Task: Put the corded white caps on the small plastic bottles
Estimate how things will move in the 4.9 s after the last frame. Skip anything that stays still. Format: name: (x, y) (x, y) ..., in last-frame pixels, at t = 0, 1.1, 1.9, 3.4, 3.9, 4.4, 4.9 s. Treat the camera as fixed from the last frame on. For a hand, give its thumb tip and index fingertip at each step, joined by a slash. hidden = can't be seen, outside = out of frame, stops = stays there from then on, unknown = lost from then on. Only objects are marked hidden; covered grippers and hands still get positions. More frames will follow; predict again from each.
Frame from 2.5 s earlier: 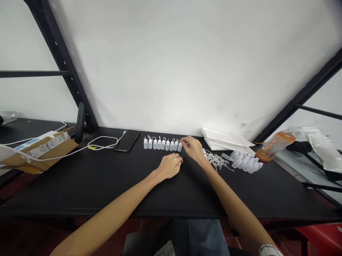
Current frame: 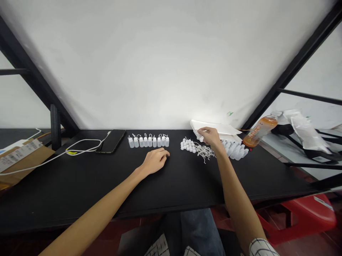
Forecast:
small translucent plastic bottle: (199, 135) (167, 152) (167, 153) (168, 153) (168, 152) (168, 153) (167, 155)
thin white cap cord: hidden hidden (200, 141) (169, 148) (172, 144) (171, 151) (169, 155)
left hand: (164, 155)/(169, 157) (169, 152)/(168, 153) (172, 155)/(169, 154) (172, 156)/(166, 159) (172, 154)/(168, 159) (169, 150)/(165, 162) (168, 154)/(160, 162)
right hand: (198, 130)/(198, 132) (201, 143)/(203, 144) (200, 138)/(201, 140) (169, 150)/(168, 151) (171, 149)/(172, 150) (170, 154)/(169, 151) (167, 158)/(167, 156)

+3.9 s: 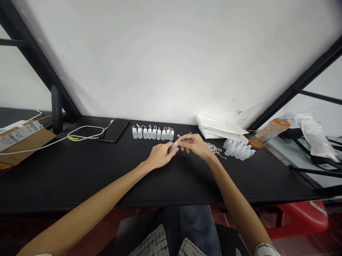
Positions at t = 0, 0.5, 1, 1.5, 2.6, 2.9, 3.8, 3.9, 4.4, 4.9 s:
thin white cap cord: (178, 139) (177, 146) (175, 149) (178, 144) (177, 142) (176, 143) (176, 143) (176, 143) (179, 139) (177, 137)
left hand: (177, 148)/(172, 153) (174, 144)/(168, 156) (173, 148)/(164, 156) (175, 146)/(172, 150) (173, 144)/(176, 141) (174, 145)/(177, 145) (172, 145)/(176, 142) (172, 145)/(176, 142) (174, 144)/(173, 144) (174, 147)/(177, 137)
right hand: (177, 144)/(177, 144) (176, 148)/(174, 145) (173, 152)/(172, 151) (177, 146)/(175, 144) (178, 144)/(178, 141) (177, 145)/(174, 143) (175, 146)/(173, 143) (175, 146)/(174, 143) (192, 130)/(191, 131) (189, 139)/(189, 139)

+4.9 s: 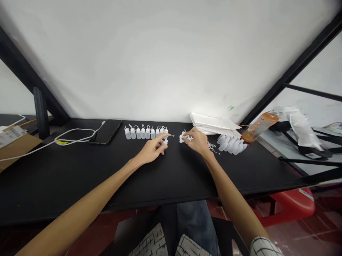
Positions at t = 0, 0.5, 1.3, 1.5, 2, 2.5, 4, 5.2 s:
small white cap: (181, 141) (176, 145) (171, 143) (170, 143) (169, 146) (164, 146) stops
left hand: (167, 146)/(171, 136) (168, 147)/(170, 139) (171, 151)/(166, 144) (171, 151)/(165, 144) (169, 146)/(162, 149) (160, 137)/(159, 144) (158, 136)/(154, 142) (159, 138)/(156, 144)
right hand: (183, 137)/(183, 137) (178, 141)/(178, 142) (172, 142)/(170, 141) (171, 144)/(169, 142) (170, 146)/(168, 147) (163, 150)/(162, 147) (163, 149)/(164, 145) (164, 142)/(167, 153)

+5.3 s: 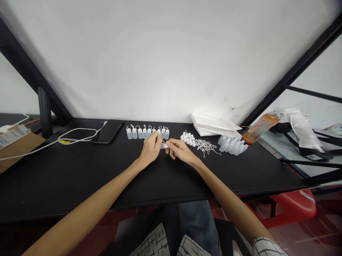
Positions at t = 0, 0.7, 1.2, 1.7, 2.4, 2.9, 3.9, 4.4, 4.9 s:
left hand: (160, 136)/(157, 143) (161, 139)/(158, 145) (162, 139)/(157, 146) (163, 138)/(157, 146) (164, 137)/(164, 132) (167, 141)/(170, 144) (166, 139)/(166, 144) stops
right hand: (166, 142)/(168, 150) (166, 144)/(170, 154) (164, 146)/(168, 154) (164, 146)/(169, 154) (166, 145)/(169, 151) (166, 147)/(169, 151) (175, 138)/(173, 137) (174, 140)/(173, 140) (172, 141)/(172, 141)

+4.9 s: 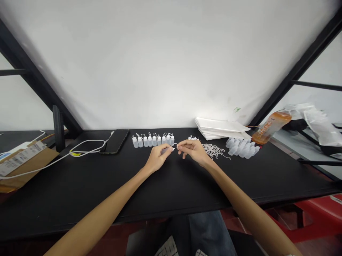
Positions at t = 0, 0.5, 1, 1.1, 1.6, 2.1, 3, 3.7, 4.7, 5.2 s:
small translucent plastic bottle: (168, 150) (168, 150) (168, 149) (168, 149) (169, 152) (170, 150) (174, 148) (175, 142) stops
thin white cap cord: (175, 144) (175, 144) (174, 145) (175, 145) (174, 147) (175, 145) (177, 141) (178, 133) stops
small white cap: (173, 149) (172, 149) (172, 149) (172, 149) (173, 151) (174, 149) (177, 147) (177, 138) stops
left hand: (173, 148)/(173, 153) (173, 147)/(172, 153) (172, 147)/(172, 152) (172, 148)/(172, 153) (174, 151)/(173, 156) (174, 149)/(173, 155) (175, 147)/(174, 156) (177, 156)/(174, 163) stops
right hand: (178, 148)/(178, 148) (178, 148)/(177, 148) (177, 148)/(177, 148) (177, 148)/(177, 148) (177, 152)/(176, 153) (178, 150)/(176, 150) (180, 144)/(180, 145) (180, 133)/(180, 136) (222, 134)/(220, 135) (236, 146)/(236, 145)

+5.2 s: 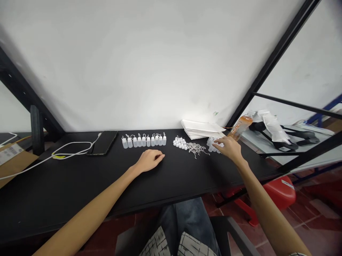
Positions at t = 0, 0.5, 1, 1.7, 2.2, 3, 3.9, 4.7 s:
small translucent plastic bottle: (212, 143) (198, 141) (156, 148) (156, 150) (157, 150) (160, 152) (162, 153) (163, 154)
thin white cap cord: hidden hidden hidden hidden (196, 135) (178, 140) (169, 151) (169, 153)
left hand: (164, 155)/(162, 160) (167, 155)/(165, 154) (163, 149)/(164, 144) (162, 149)/(162, 151) (162, 151)/(162, 152) (162, 153)/(166, 150) (166, 157)/(164, 152) (165, 157)/(165, 153)
right hand: (214, 144)/(214, 143) (202, 137)/(203, 138) (158, 146)/(158, 146) (196, 143)/(194, 145) (198, 134)/(196, 134) (179, 140)/(178, 140) (168, 149)/(166, 150) (167, 153)/(164, 152)

